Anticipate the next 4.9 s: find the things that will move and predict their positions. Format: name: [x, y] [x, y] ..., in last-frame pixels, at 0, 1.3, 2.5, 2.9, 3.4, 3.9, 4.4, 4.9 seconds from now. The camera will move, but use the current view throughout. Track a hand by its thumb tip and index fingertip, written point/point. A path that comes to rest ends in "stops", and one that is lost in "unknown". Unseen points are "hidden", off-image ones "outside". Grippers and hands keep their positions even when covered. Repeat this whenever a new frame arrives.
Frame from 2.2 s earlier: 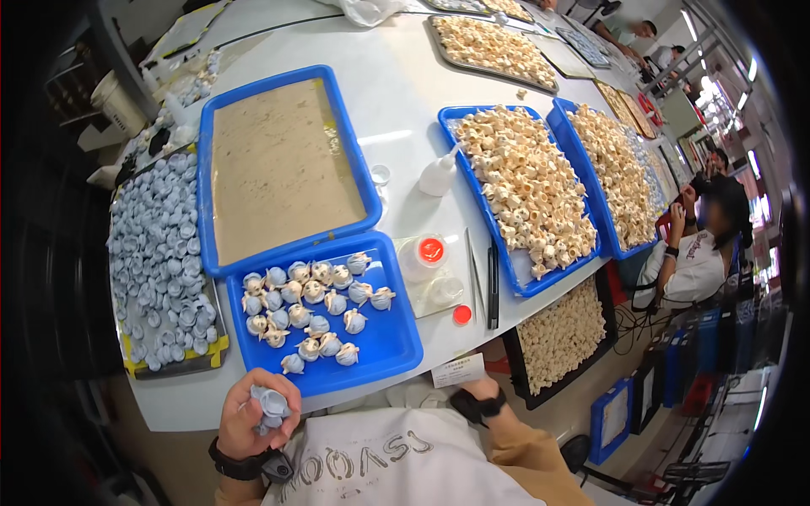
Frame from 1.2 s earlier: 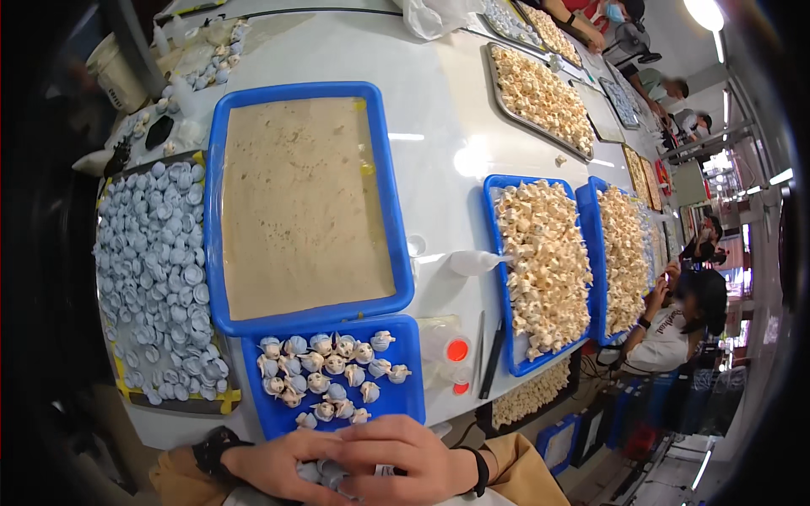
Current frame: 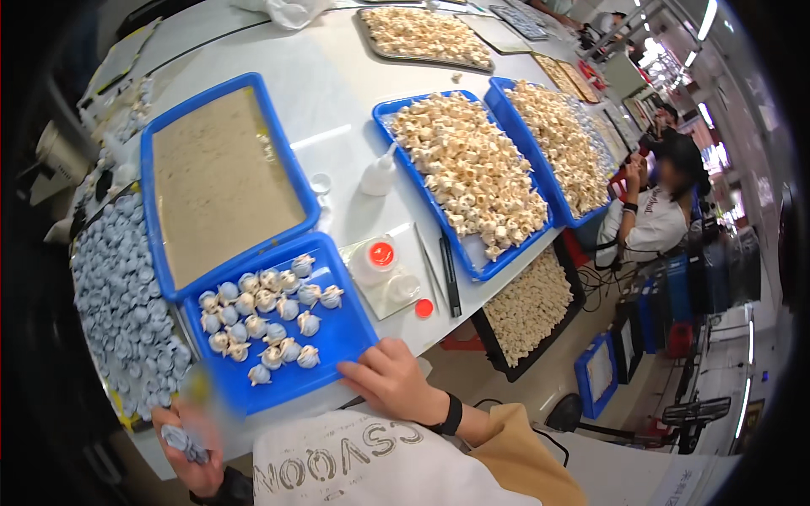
bunch of light blue doll hair pieces: [185, 443] [186, 408] [186, 420] [164, 401] [148, 398] [180, 392] [240, 404] [234, 384]
cream doll head with pointed ears: hidden hidden hidden hidden [521, 223] [483, 309] [327, 350] [327, 367]
left hand: [167, 448]/[178, 427] [175, 431]/[186, 397] [170, 435]/[186, 410] [148, 405]/[156, 383] [132, 411]/[136, 384] [184, 425]/[183, 383] [255, 431]/[261, 399] [239, 408]/[258, 382]
right hand: [352, 381]/[351, 368] [434, 400]/[425, 391] [448, 387]/[467, 386] [458, 398]/[452, 395] [511, 224]/[518, 220] [508, 325]/[495, 294] [372, 367]/[344, 345] [366, 384]/[346, 369]

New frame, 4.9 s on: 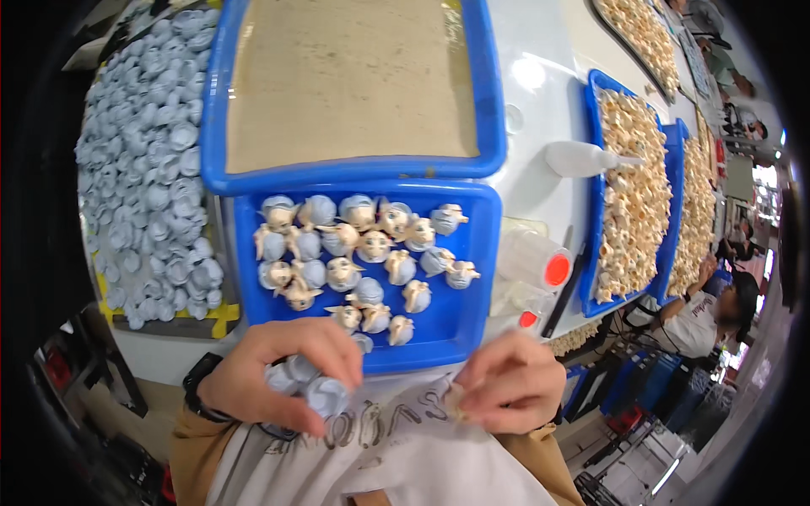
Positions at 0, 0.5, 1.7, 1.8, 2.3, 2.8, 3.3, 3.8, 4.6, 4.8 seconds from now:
bunch of light blue doll hair pieces: [308, 386] [308, 390] [329, 392] [334, 398] [323, 410] [327, 384] [348, 409] hidden hidden hidden
cream doll head with pointed ears: [456, 401] [561, 321] [452, 443] [407, 451] [396, 440] [379, 417] [390, 449] [436, 297] stops
left hand: [320, 439]/[343, 385] [304, 442]/[332, 384] [367, 455]/[369, 389] [374, 462]/[372, 397] [393, 434]/[360, 415] [399, 427]/[361, 393] [369, 489]/[361, 423] [340, 385]/[355, 366] [338, 365]/[340, 344] [329, 365]/[342, 351]
right hand: [472, 413]/[467, 400] [549, 332]/[573, 317] [461, 438]/[483, 433] [425, 450]/[442, 448] [406, 456]/[424, 422] [395, 458]/[390, 399] [381, 444]/[395, 415] [484, 362]/[495, 343] [544, 309]/[569, 276] [612, 278]/[624, 268]

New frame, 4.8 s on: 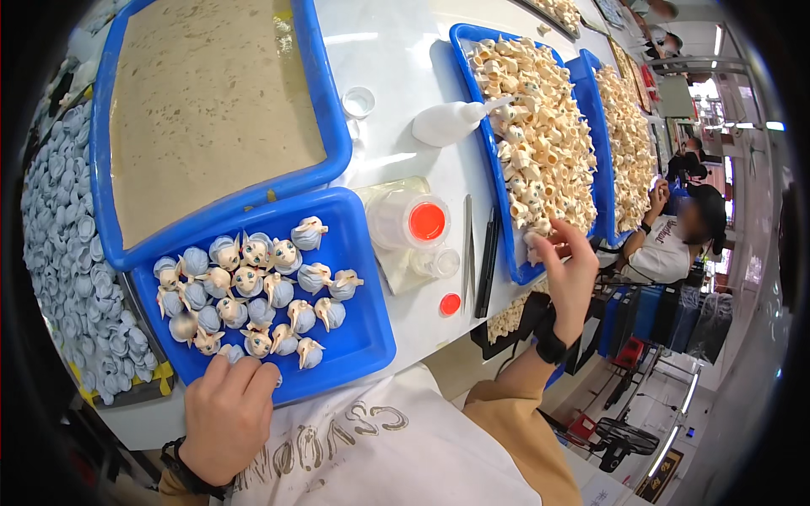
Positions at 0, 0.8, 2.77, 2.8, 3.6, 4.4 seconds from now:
bunch of light blue doll hair pieces: hidden [244, 407] [207, 384] [206, 384] [220, 392] [241, 404]
cream doll head with pointed ears: [539, 237] [309, 421] [466, 272] [465, 272] [461, 271] [270, 419]
light blue doll hair piece: [276, 378] [271, 408] [215, 383] [214, 383] [237, 392] [260, 409]
left hand: [264, 396]/[267, 382] [268, 410]/[277, 388] [206, 415]/[226, 360] [207, 415]/[227, 360] [259, 431]/[243, 368] [280, 440]/[280, 397]
right hand: [545, 238]/[557, 224] [347, 445]/[334, 440] [466, 283]/[477, 262] [466, 283]/[476, 261] [469, 282]/[477, 261] [311, 421]/[284, 408]

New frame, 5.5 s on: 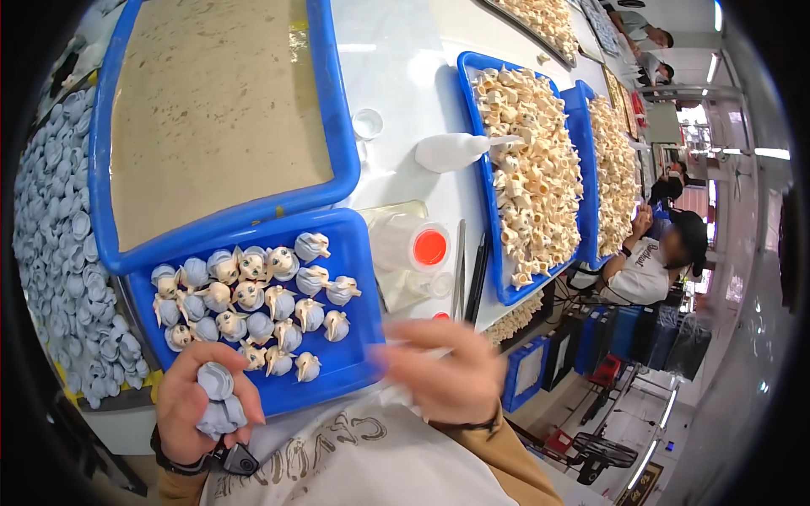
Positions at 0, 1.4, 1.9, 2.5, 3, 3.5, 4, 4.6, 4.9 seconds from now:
bunch of light blue doll hair pieces: [219, 401] [245, 399] [244, 395] [241, 402] [254, 407] [249, 404] [247, 408] [248, 427] [253, 419]
cream doll head with pointed ears: hidden [487, 323] [459, 296] [455, 291] [461, 299] [297, 425] [279, 411] [291, 434] [291, 420]
left hand: [189, 385]/[236, 365] [247, 403]/[268, 373] [244, 399]/[273, 372] [247, 413]/[271, 376] [265, 422]/[280, 380] [273, 428]/[269, 376] [286, 432]/[277, 390] [297, 446]/[285, 410] [299, 435]/[290, 402]
right hand: [413, 365]/[389, 345] [480, 331]/[498, 308] [464, 307]/[471, 291] [462, 307]/[457, 282] [459, 310]/[471, 300] [314, 422]/[316, 414] [316, 414]/[292, 401] [327, 430]/[318, 431] [329, 416]/[306, 407]

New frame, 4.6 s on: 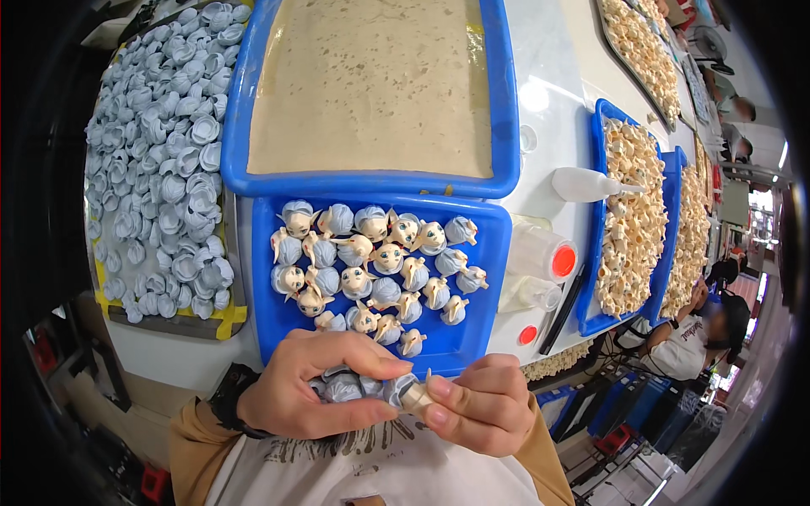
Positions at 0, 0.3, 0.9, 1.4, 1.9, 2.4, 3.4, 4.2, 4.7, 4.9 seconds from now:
bunch of light blue doll hair pieces: [344, 387] [348, 380] [327, 365] [331, 349] [340, 358] [350, 364] [356, 365] [337, 357] [343, 347] [342, 346]
cream doll head with pointed ears: [416, 397] [412, 385] [469, 352] [483, 229] stops
cream doll head with pointed ears: hidden hidden hidden hidden [620, 324] [414, 385] [425, 364] [581, 354] [554, 309] [551, 305]
left hand: [391, 415]/[396, 375] [392, 405]/[398, 369] [358, 377]/[375, 374] [335, 375]/[350, 343] [338, 361]/[386, 348] [358, 387]/[399, 352] [369, 382]/[396, 342] [353, 378]/[355, 330] [363, 366]/[357, 319] [361, 361]/[356, 317]
right hand: [425, 404]/[431, 401] [428, 390]/[423, 375] [461, 370]/[472, 337] [609, 320]/[622, 307] [610, 326]/[622, 317] [401, 403]/[397, 383] [392, 389]/[424, 345] [568, 356]/[594, 340] [546, 318]/[567, 300] [547, 318]/[564, 293]

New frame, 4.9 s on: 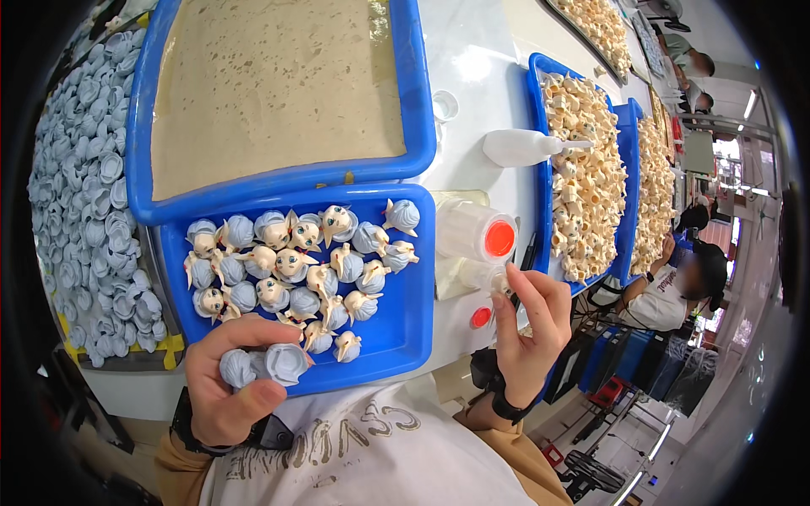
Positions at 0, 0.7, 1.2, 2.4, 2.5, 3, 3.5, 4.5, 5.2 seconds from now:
bunch of light blue doll hair pieces: [262, 367] [266, 367] [282, 375] [281, 383] [276, 384] [283, 382] [285, 392] [293, 370] [295, 396]
cream doll head with pointed ears: [502, 283] [506, 287] [500, 379] [351, 385] [343, 388] [351, 382] [395, 284] stops
cream doll head with pointed ears: hidden hidden hidden hidden hidden hidden hidden [362, 357] [341, 411]
left hand: [275, 385]/[278, 331] [280, 385]/[282, 334] [302, 397]/[309, 347] [333, 407]/[329, 363] [329, 402]/[328, 366] [322, 385]/[337, 379] [273, 398]/[329, 356] [314, 385]/[327, 349] [330, 429]/[338, 393]
right hand: [499, 299]/[513, 271] [493, 300]/[518, 283] [479, 402]/[504, 358] [361, 398]/[352, 366] [350, 406]/[342, 367] [334, 408]/[347, 353] [407, 345]/[397, 316] [364, 376]/[326, 349] [338, 433]/[326, 383]

